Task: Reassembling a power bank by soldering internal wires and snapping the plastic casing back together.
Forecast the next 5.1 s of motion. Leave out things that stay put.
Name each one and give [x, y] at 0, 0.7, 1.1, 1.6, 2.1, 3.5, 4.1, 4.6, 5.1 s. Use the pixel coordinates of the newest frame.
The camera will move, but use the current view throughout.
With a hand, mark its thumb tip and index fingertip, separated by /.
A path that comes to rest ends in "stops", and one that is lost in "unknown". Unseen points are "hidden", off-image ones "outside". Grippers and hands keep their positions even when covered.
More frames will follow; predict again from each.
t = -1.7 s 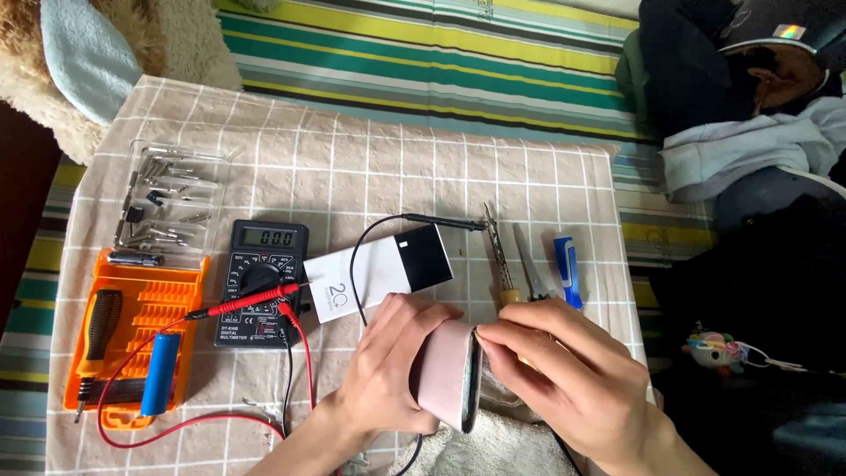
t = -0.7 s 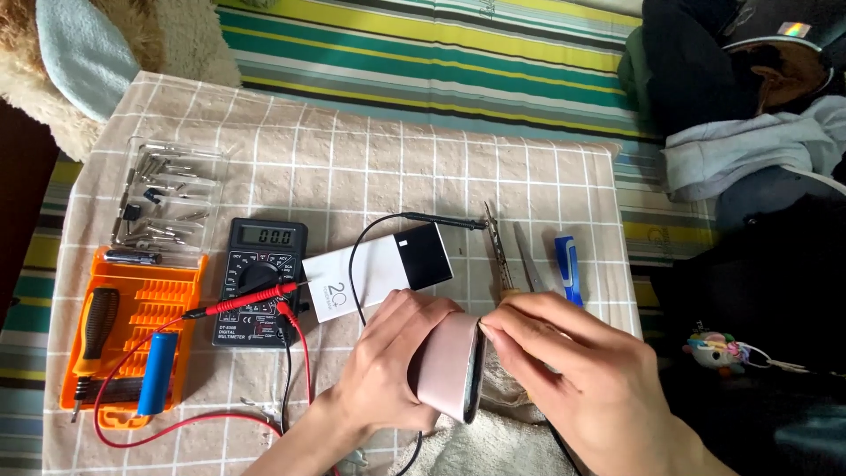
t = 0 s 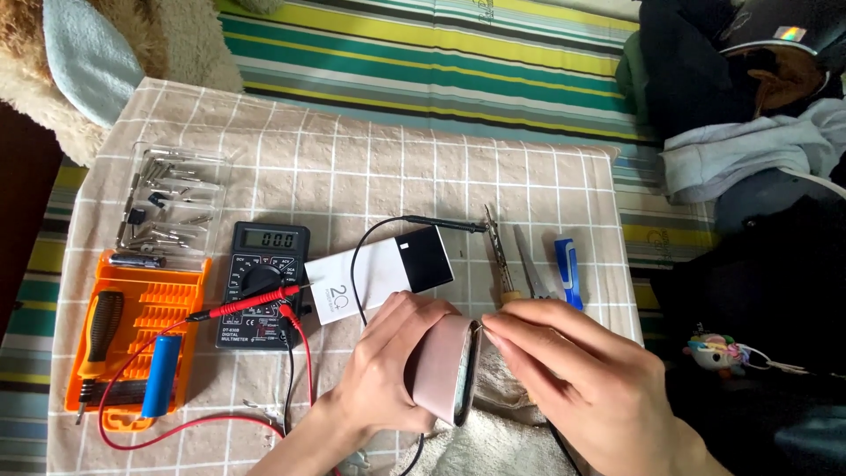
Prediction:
right hand: [500, 341]/[490, 316] [498, 342]/[499, 336] [501, 336]/[499, 324] [496, 338]/[491, 323] [498, 339]/[497, 326] stops

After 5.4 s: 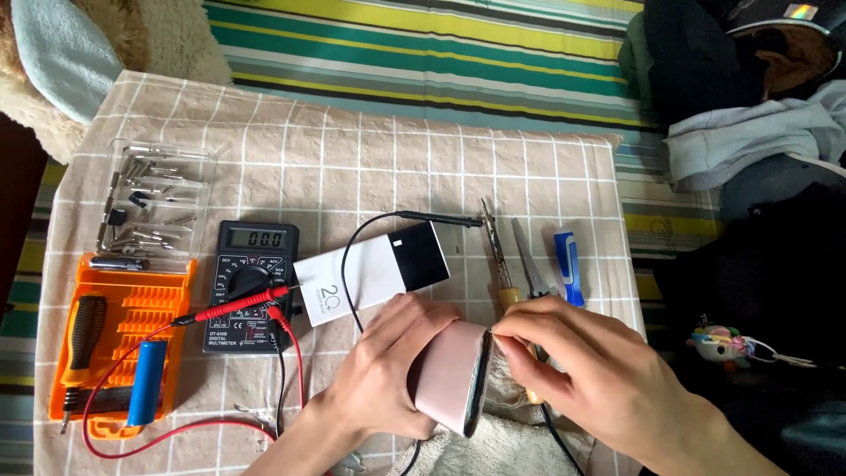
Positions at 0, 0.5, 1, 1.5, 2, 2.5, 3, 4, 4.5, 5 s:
pink power bank casing: [449, 374] [452, 374] [455, 373] [456, 373] [454, 373] [451, 371] [452, 372] [447, 393] stops
right hand: [502, 352]/[501, 334] [506, 341]/[509, 344] [505, 336]/[507, 344] [505, 340]/[505, 339] [501, 341]/[499, 344] [502, 337]/[496, 344] [498, 351]/[494, 344] [476, 466]/[471, 460] [476, 456]/[470, 460] [478, 458]/[473, 459]

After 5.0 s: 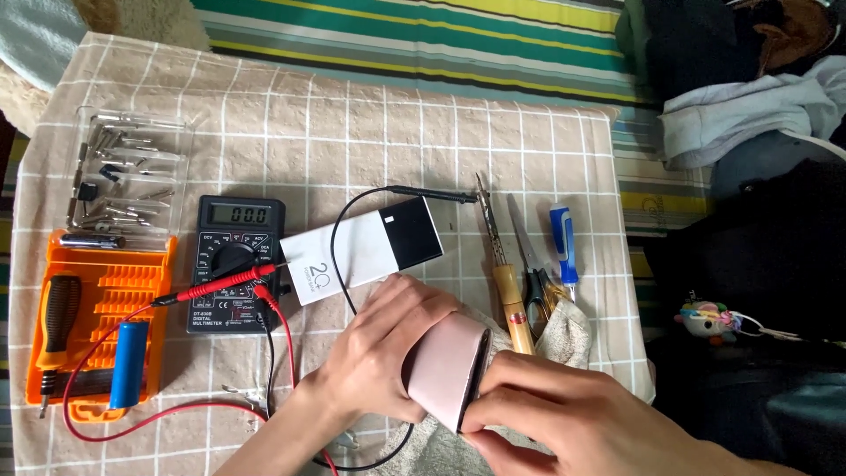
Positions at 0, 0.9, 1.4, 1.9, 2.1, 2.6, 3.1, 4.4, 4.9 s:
right hand: [472, 433]/[466, 434] [465, 432]/[458, 426] [469, 432]/[465, 434] [471, 438]/[472, 438] [471, 442]/[480, 444] [471, 440]/[474, 439] [470, 442]/[470, 440] [479, 427]/[480, 391] [460, 435]/[467, 427]

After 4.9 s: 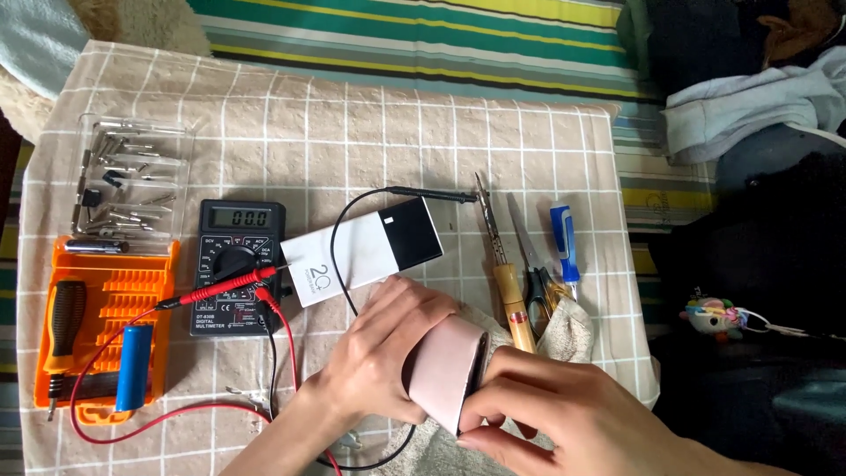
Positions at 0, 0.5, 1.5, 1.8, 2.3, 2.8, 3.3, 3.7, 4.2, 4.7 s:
right hand: [461, 437]/[468, 429] [465, 434]/[468, 428] [469, 436]/[466, 432] [472, 432]/[470, 423] [473, 434]/[463, 420] [469, 433]/[462, 423] [466, 430]/[463, 425] [456, 418]/[459, 422] [471, 420]/[463, 424] [472, 431]/[475, 426]

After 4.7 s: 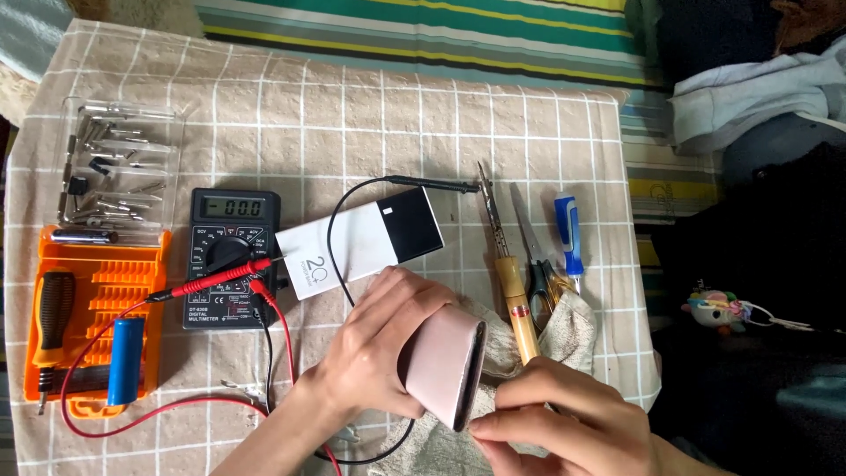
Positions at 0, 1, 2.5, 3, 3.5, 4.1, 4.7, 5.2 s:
right hand: [475, 430]/[478, 425] [483, 432]/[479, 429] [470, 440]/[462, 413] [467, 437]/[463, 412] [470, 441]/[460, 416] [473, 425]/[466, 406] [476, 434]/[475, 423] [475, 431]/[477, 414]

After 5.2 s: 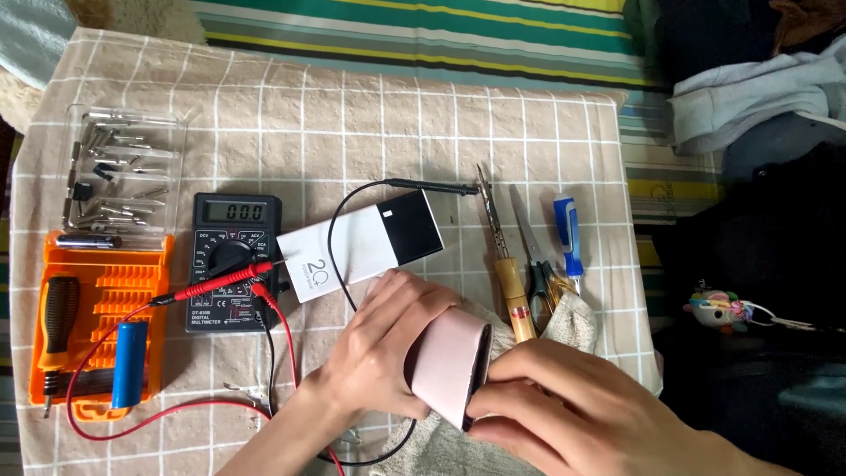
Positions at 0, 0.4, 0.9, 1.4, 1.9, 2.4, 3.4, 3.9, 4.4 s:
pink power bank casing: [448, 362] [448, 365] [451, 367] [460, 361] [452, 357] [458, 357] [420, 337] [409, 361] [416, 375]
left hand: [448, 360]/[457, 304] [453, 363]/[456, 305] [456, 362]/[457, 305] [465, 350]/[460, 304] [464, 365]/[452, 299] [464, 352]/[456, 299] [425, 343]/[454, 302] [429, 382]/[428, 301] [445, 395]/[429, 317]
right hand: [473, 431]/[475, 414] [468, 432]/[472, 419] [469, 439]/[477, 412] [489, 425]/[495, 408] [484, 429]/[493, 405] [489, 417]/[495, 405] [513, 395]/[478, 373] [494, 441]/[506, 424] [457, 451]/[458, 423]

